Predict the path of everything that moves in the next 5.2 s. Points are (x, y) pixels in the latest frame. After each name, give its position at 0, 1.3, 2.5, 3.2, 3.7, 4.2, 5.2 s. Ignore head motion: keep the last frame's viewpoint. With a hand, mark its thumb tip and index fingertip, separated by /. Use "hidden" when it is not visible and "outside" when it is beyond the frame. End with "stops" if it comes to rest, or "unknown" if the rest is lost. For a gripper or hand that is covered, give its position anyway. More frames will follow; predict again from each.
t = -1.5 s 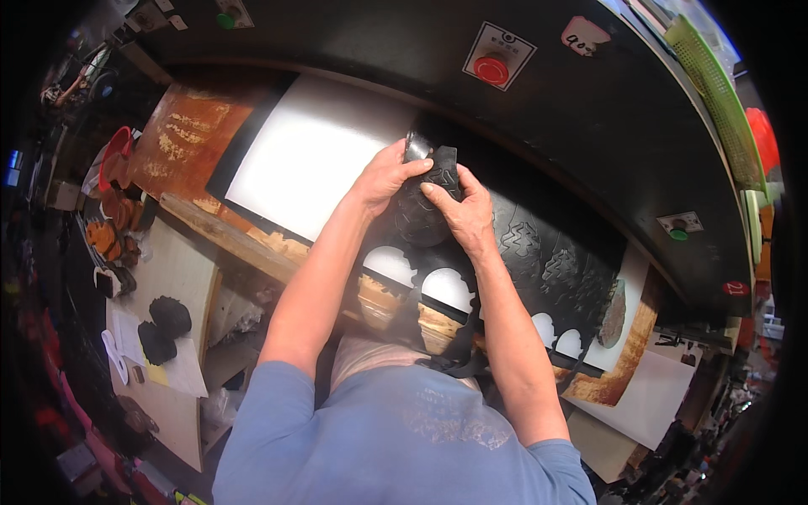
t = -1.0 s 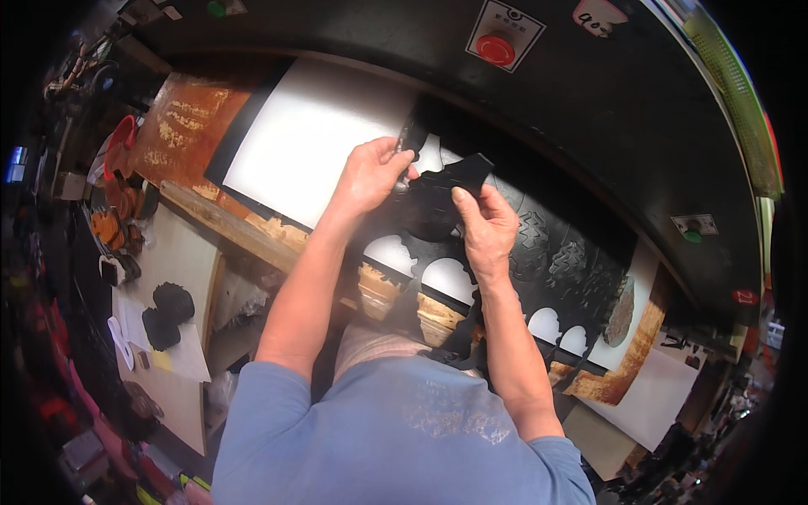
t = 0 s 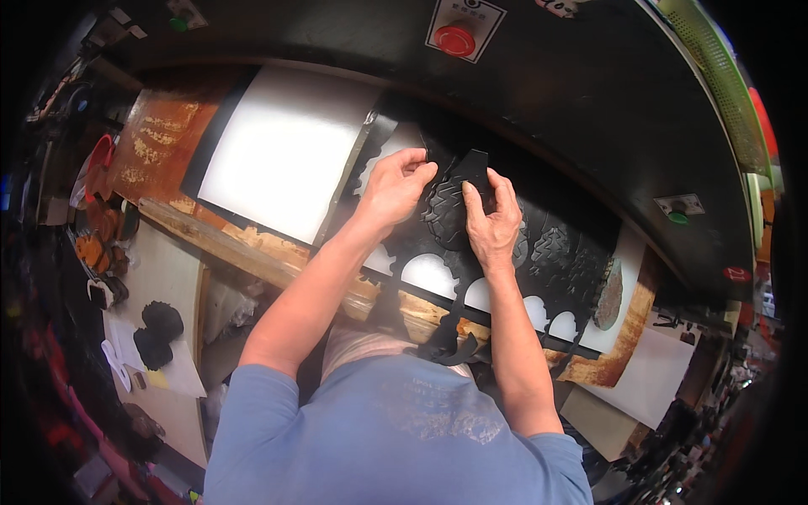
stack of black cut rubber sole pieces: (456, 205) (511, 223) (546, 245) (547, 242) (554, 241) (609, 273) (582, 258)
large black rubber sheet: (473, 227) (476, 235) (486, 239) (484, 234) (496, 233) (505, 245) (489, 243)
left hand: (434, 168)/(420, 151) (482, 199)/(470, 191) (520, 212)/(507, 209) (537, 215)/(529, 201) (531, 201)/(530, 203) (523, 223)/(511, 204) (572, 240)/(567, 230)
right hand: (465, 184)/(483, 167) (512, 218)/(534, 194) (555, 239)/(566, 225) (553, 235)/(569, 221) (555, 242)/(569, 220) (604, 269)/(608, 258) (581, 257)/(597, 241)

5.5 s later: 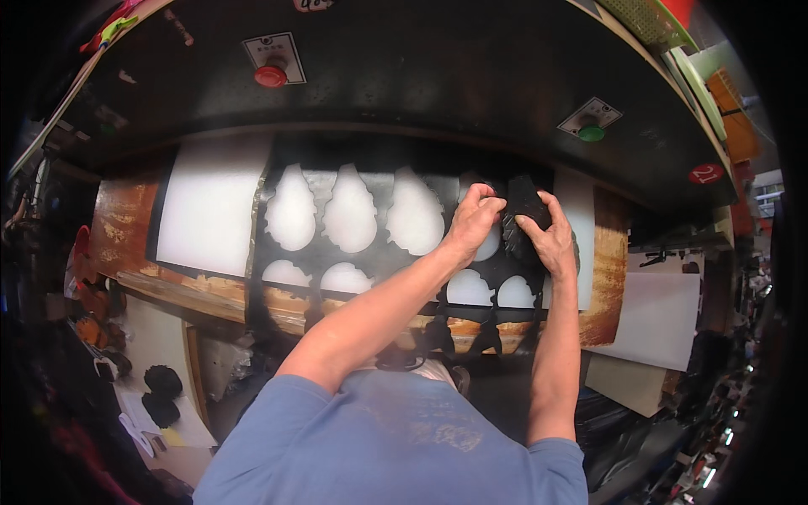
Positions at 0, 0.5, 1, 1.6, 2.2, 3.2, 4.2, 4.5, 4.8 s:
stack of black cut rubber sole pieces: (524, 215) (524, 221) (578, 244) (469, 237) (440, 220) (165, 382) stops
large black rubber sheet: (410, 234) (382, 231) (382, 231) (382, 231) (382, 231) (382, 231) (382, 231) (397, 233) (400, 235)
left hand: (499, 199)/(496, 195) (502, 192)/(503, 191) (494, 218)/(481, 196) (447, 255)/(457, 223) (418, 245)/(418, 225) (164, 390)/(163, 391) (210, 248)/(218, 234) (417, 265)/(421, 237) (426, 264)/(422, 253)
right hand: (520, 218)/(533, 196) (522, 219)/(536, 192) (576, 236)/(584, 225) (515, 220)/(497, 198) (463, 180)/(453, 179) (390, 185)/(400, 171) (367, 208)/(367, 201) (555, 233)/(584, 229) (541, 244)/(575, 228)

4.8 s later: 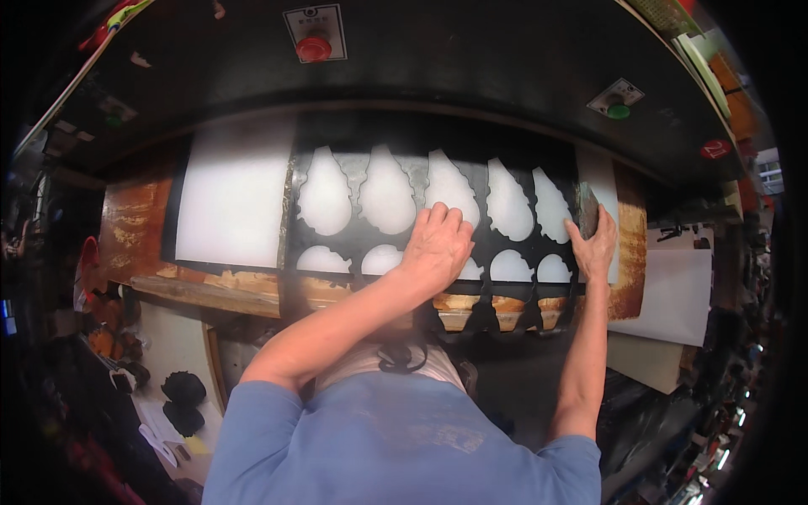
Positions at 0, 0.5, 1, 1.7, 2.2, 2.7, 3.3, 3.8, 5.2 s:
large black rubber sheet: (436, 217) (432, 216) (422, 260) stops
sole-shaped metal cutting die: (588, 212) (565, 189) (353, 182) (353, 183) (336, 191) hidden hidden (330, 221) (391, 241)
left hand: (468, 244)/(464, 233) (473, 310)/(463, 305) (315, 240)/(316, 222) (316, 223)/(319, 191) (299, 222)/(303, 204) (312, 252)/(308, 254) (290, 254)/(284, 250) (291, 279)/(282, 264) (365, 339)/(364, 337)
right hand: (571, 222)/(601, 206) (554, 215)/(575, 175) (397, 189)/(347, 185) (358, 240)/(353, 181) (352, 239)/(351, 174) (596, 174)/(591, 179) (503, 225)/(501, 235) (392, 247)/(398, 228) (396, 254)/(415, 215)

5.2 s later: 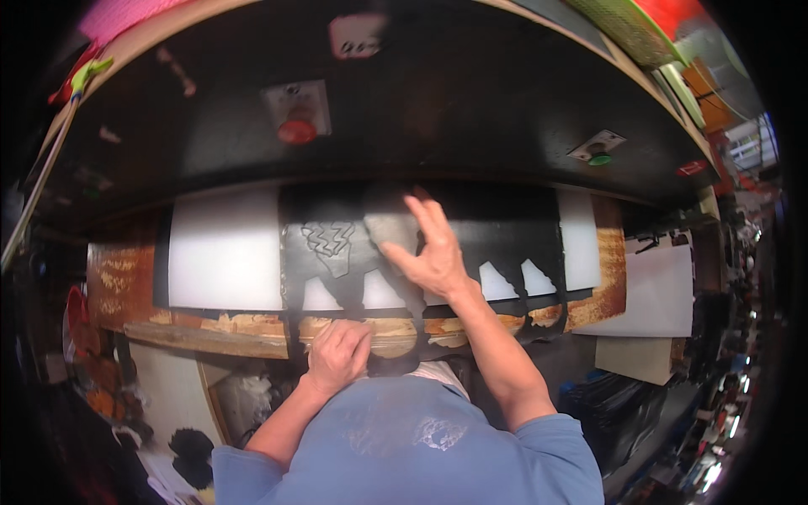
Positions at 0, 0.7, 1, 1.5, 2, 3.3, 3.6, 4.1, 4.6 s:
sole-shaped metal cutting die: (393, 225) hidden hidden hidden (407, 214) (459, 246) (467, 255) (481, 271) (493, 285)
left hand: (366, 334)/(366, 330) (355, 309)/(353, 307) (358, 314)/(356, 314) (357, 314)/(355, 311) (353, 241)/(350, 212) (379, 322)/(379, 322) (384, 315)/(374, 322) (381, 313)/(371, 321) (380, 341)/(371, 346)
right hand: (396, 240)/(415, 199) (481, 278)/(482, 282) (485, 272)/(485, 277) (429, 266)/(440, 247) (405, 244)/(418, 189) (542, 233)/(548, 227) (554, 256)/(555, 254) (496, 290)/(497, 290) (476, 294)/(487, 282)

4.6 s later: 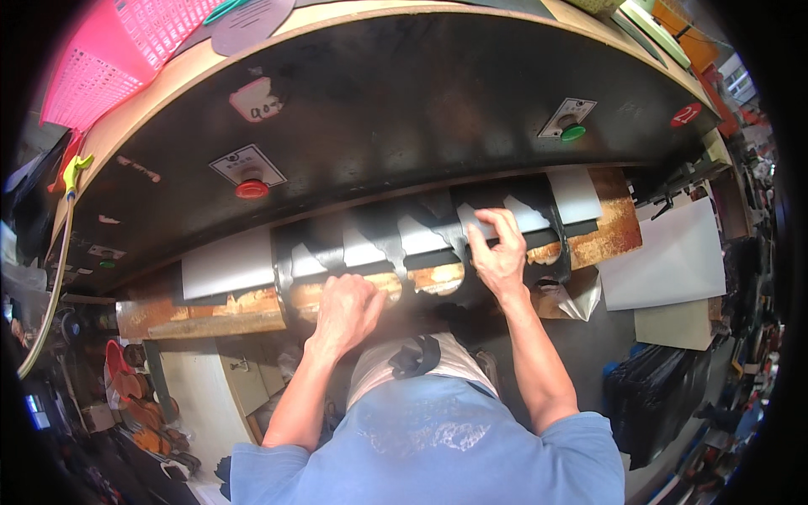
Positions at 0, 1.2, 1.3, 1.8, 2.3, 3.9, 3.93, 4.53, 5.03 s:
sole-shaped metal cutting die: (477, 206) (485, 222) (485, 220) (496, 252) hidden (525, 276) (525, 276) (525, 267) (524, 265)
left hand: (378, 293)/(369, 299) (381, 290)/(379, 269) (382, 315)/(383, 302) (397, 335)/(394, 338) (401, 326)/(395, 329) (424, 298)/(423, 278) (424, 296)/(423, 277) stops
right hand: (469, 228)/(478, 214) (472, 245)/(484, 217) (471, 242)/(486, 213) (575, 190)/(574, 193) (523, 284)/(526, 291) (519, 299)/(527, 254) (520, 299)/(527, 255) (555, 282)/(527, 266) (515, 298)/(530, 261)

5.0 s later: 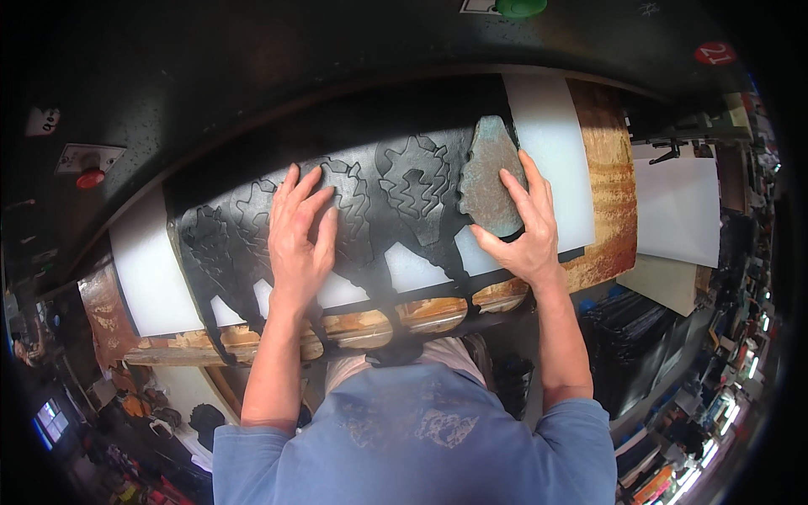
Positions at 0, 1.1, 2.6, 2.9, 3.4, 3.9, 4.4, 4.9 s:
large black rubber sheet: (366, 221) (366, 221) (366, 221) (366, 221) (366, 221) (342, 269) (330, 279) (310, 294)
sole-shaped metal cutting die: (492, 178) (493, 182) (497, 232) (493, 276) (470, 268) (462, 307) stops
black cut rubber sole piece: (208, 244) (208, 244) (208, 244) (208, 244) (208, 244) (208, 244) (255, 250) (303, 222)
left hand: (330, 212)/(328, 191) (379, 319)/(373, 322) (381, 319)/(367, 326) (390, 361)/(378, 368) (309, 347)/(311, 351) (219, 308)/(208, 294) (202, 300)/(216, 288) (209, 315)/(207, 296)
right hand: (479, 226)/(502, 171) (483, 217)/(516, 170) (483, 294)/(485, 296) (482, 284)/(521, 253) (470, 265)/(493, 217) (474, 252)/(489, 229) (238, 318)/(234, 270) (265, 261)/(259, 251)

